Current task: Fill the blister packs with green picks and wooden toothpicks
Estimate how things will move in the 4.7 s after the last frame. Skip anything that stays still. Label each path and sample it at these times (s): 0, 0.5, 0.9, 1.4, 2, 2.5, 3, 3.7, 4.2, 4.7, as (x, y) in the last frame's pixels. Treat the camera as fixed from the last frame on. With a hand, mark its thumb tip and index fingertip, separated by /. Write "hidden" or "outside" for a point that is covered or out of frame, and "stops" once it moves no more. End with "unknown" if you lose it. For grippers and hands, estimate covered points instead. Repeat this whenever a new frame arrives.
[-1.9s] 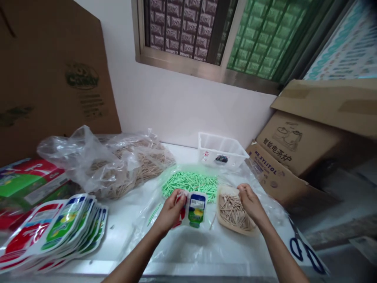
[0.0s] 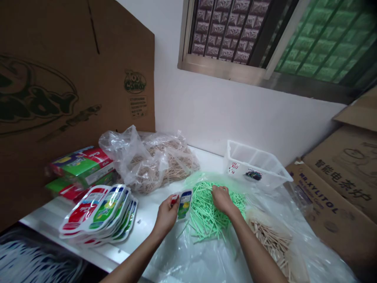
red, green and blue blister pack: (181, 204) (205, 179) (218, 189) (209, 186) (208, 194) (199, 203) (201, 207) (201, 212) (204, 217) (209, 234)
small bunch of green picks: hidden (214, 198) (216, 198) (218, 198) (212, 205) (220, 198) (216, 199) (212, 208) (207, 204) hidden
left hand: (183, 198)/(183, 199) (207, 180)/(208, 183) (217, 188)/(216, 191) (207, 185)/(208, 188) (207, 193)/(207, 197) (203, 197)/(200, 199) (203, 199)/(201, 204) (201, 210)/(200, 216) (201, 215)/(207, 216) (214, 222)/(210, 227)
right hand: (215, 193)/(213, 192) (219, 201)/(218, 204) (217, 205)/(214, 204) (216, 196)/(210, 193) (219, 215)/(214, 216) (222, 200)/(220, 205) (216, 202)/(216, 206) (214, 212)/(217, 217) (218, 220)/(206, 205) (212, 188)/(204, 185)

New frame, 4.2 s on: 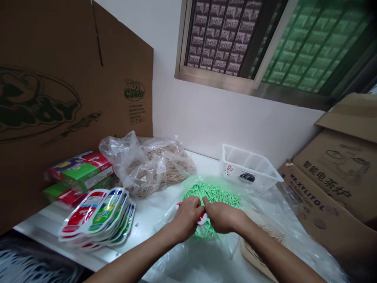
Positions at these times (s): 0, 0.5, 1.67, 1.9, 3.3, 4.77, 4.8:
red, green and blue blister pack: (200, 217) (205, 231) (201, 234) (201, 234) (202, 234) (195, 225) (195, 225)
left hand: (197, 215)/(203, 216) (209, 220)/(206, 226) (208, 225)/(205, 230) (208, 224)/(205, 230) (209, 226)/(204, 229) (198, 220)/(192, 222) (199, 220)/(192, 222)
right hand: (214, 219)/(203, 205) (207, 188)/(200, 186) (208, 211)/(209, 214) (210, 211)/(208, 208) (211, 209)/(205, 197) (209, 210)/(214, 193) (209, 211)/(214, 194)

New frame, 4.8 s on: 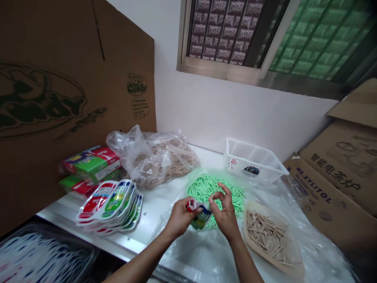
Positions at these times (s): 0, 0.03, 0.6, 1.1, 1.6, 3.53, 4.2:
red, green and blue blister pack: (199, 214) (199, 214) (199, 208) (178, 223) (119, 191) (129, 198) (129, 198)
left hand: (202, 209)/(196, 211) (202, 209)/(196, 211) (201, 214)/(199, 203) (171, 221)/(171, 209) (110, 198)/(101, 179) outside unknown
right hand: (212, 200)/(218, 185) (212, 201)/(218, 186) (205, 216)/(201, 208) (181, 227)/(180, 230) unknown

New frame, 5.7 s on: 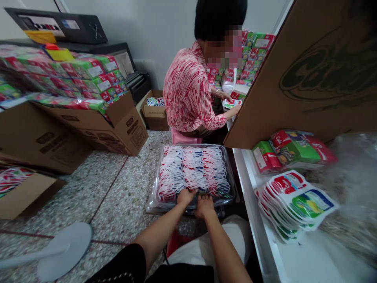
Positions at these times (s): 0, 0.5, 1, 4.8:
left hand: (196, 192)/(192, 195) (198, 196)/(197, 194) (199, 197)/(197, 196) (101, 199)/(109, 180)
right hand: (196, 214)/(200, 196) (201, 207)/(205, 197) (207, 205)/(209, 197) (197, 218)/(196, 216)

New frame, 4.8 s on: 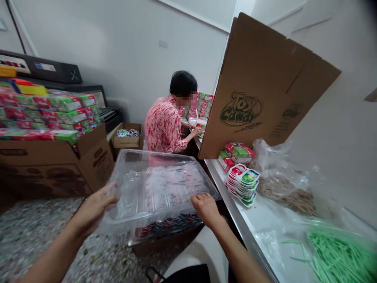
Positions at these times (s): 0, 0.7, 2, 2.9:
large clear plastic tray: (159, 189) (172, 180) (178, 180) (175, 183)
left hand: (120, 195)/(121, 183) (144, 188)/(146, 178) (166, 224)/(165, 234) (179, 210)/(180, 210)
right hand: (195, 203)/(194, 204) (201, 195)/(200, 198) (206, 197)/(205, 190) (204, 199)/(203, 200)

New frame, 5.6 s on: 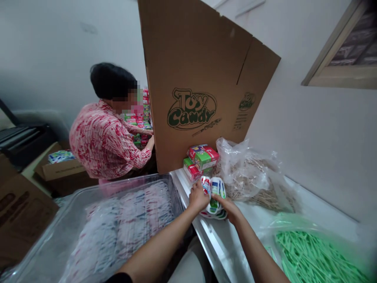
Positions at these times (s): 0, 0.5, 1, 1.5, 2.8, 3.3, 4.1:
stack of printed blister packs: (211, 197) (212, 197) (216, 203) (217, 204) (222, 200) (221, 198) (223, 202)
left hand: (209, 197)/(203, 183) (213, 190)/(211, 193) unknown
right hand: (213, 194)/(210, 194) (216, 201)/(213, 196) (221, 210)/(218, 197) (220, 225)/(225, 197) (223, 217)/(224, 200) (223, 216)/(224, 198) (222, 214)/(227, 195)

